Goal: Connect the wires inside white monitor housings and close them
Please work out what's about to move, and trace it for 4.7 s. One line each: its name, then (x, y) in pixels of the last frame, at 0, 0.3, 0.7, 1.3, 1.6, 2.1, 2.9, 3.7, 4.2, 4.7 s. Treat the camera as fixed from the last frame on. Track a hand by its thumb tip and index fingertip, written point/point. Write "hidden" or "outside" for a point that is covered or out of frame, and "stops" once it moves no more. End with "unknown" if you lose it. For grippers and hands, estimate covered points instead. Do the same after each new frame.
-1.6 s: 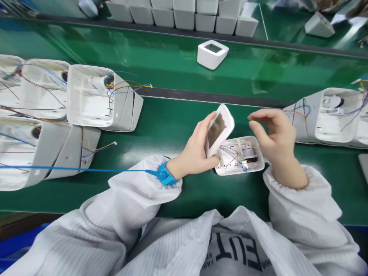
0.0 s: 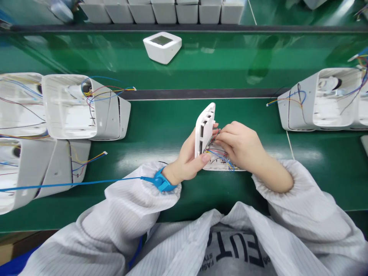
white monitor front cover with screen and circuit board: (205, 130) (209, 133) (208, 131) (210, 133) (214, 138) (228, 148) (227, 147) (226, 149) (219, 147) (216, 132)
white monitor base housing with wires: (224, 159) (224, 159) (224, 159) (224, 159) (224, 159) (224, 159) (229, 154) (222, 142) (213, 131) (213, 117)
left hand: (211, 158)/(217, 126) (214, 161)/(220, 126) (213, 157)/(217, 125) (212, 161)/(216, 123) (222, 168)/(218, 122) (226, 169)/(233, 129) (226, 164)/(227, 132) (223, 155)/(217, 136) (208, 135)/(210, 128) (202, 130)/(197, 107)
right hand: (217, 138)/(215, 144) (218, 138)/(216, 144) (217, 138)/(217, 142) (223, 152)/(218, 154) (222, 145)/(220, 149) (229, 144)/(223, 145) (224, 124)/(229, 109) (229, 134)/(226, 129) (222, 129)/(223, 120) (219, 138)/(227, 118)

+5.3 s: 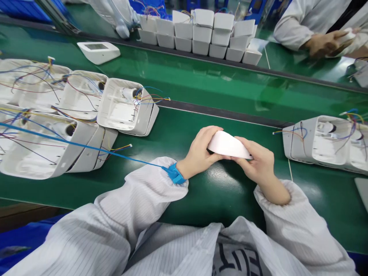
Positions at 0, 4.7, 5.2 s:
white monitor front cover with screen and circuit board: (230, 154) (158, 57) (158, 57)
white monitor base housing with wires: (229, 143) (161, 63) (161, 63)
right hand: (231, 155)/(232, 140) (238, 135)/(234, 133) (238, 134)/(233, 134)

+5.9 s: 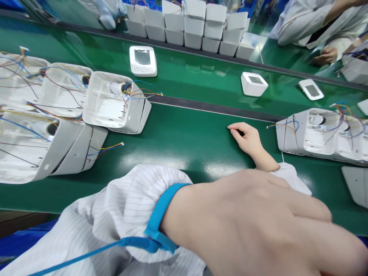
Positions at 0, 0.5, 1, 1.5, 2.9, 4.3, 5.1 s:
left hand: (338, 260)/outside (242, 230)/(236, 233) (254, 233)/(233, 226) (244, 222)/(251, 216) (243, 219)/(247, 217) (242, 213)/(249, 219) (233, 169)/(230, 175)

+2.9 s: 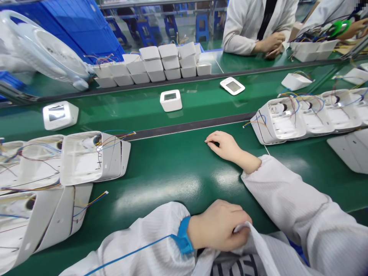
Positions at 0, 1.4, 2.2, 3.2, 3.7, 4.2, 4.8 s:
white monitor front cover with screen and circuit board: (232, 86) (232, 86) (232, 86) (181, 94) (155, 129) (155, 149) (156, 148)
left hand: (245, 232)/(250, 228) (242, 226)/(250, 230) (219, 182)/(219, 187) (205, 169)/(206, 177) (151, 135)/(163, 129) (165, 137)/(177, 139) (174, 145)/(181, 137)
right hand: (210, 143)/(206, 143) (209, 142)/(205, 142) (208, 142)/(206, 143) (181, 108)/(182, 102) (178, 125)/(179, 115) (169, 151)/(170, 150) (192, 116)/(191, 108)

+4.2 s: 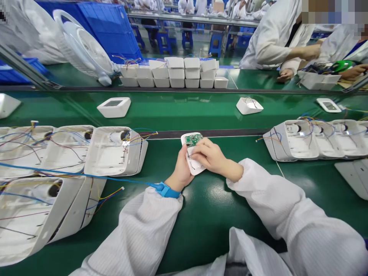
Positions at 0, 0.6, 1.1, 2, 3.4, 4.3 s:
white monitor front cover with screen and circuit board: (194, 152) (193, 150) (192, 149) (205, 166) (214, 170) (214, 171)
white monitor base housing with wires: (249, 106) (249, 106) (231, 103) (230, 183) stops
left hand: (188, 141)/(199, 144) (197, 149)/(200, 143) (194, 144)/(200, 142) (213, 169)/(216, 156) (220, 186)/(221, 167) (222, 182)/(222, 169)
right hand: (192, 154)/(191, 154) (211, 124)/(210, 117) (228, 111)/(229, 110) (231, 160)/(227, 163) (226, 167)/(226, 171) (224, 168)/(225, 170)

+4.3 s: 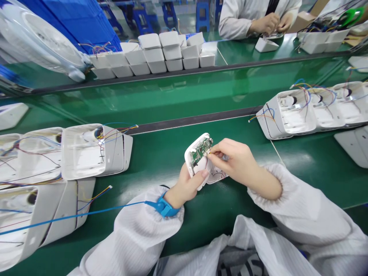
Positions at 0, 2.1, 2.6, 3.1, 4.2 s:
white monitor front cover with screen and circuit board: (199, 159) (196, 161) (199, 152) hidden (192, 153)
right hand: (210, 154)/(212, 156) (201, 156)/(203, 136) (212, 150)/(210, 147) (215, 149)/(213, 134) (209, 158)/(211, 158)

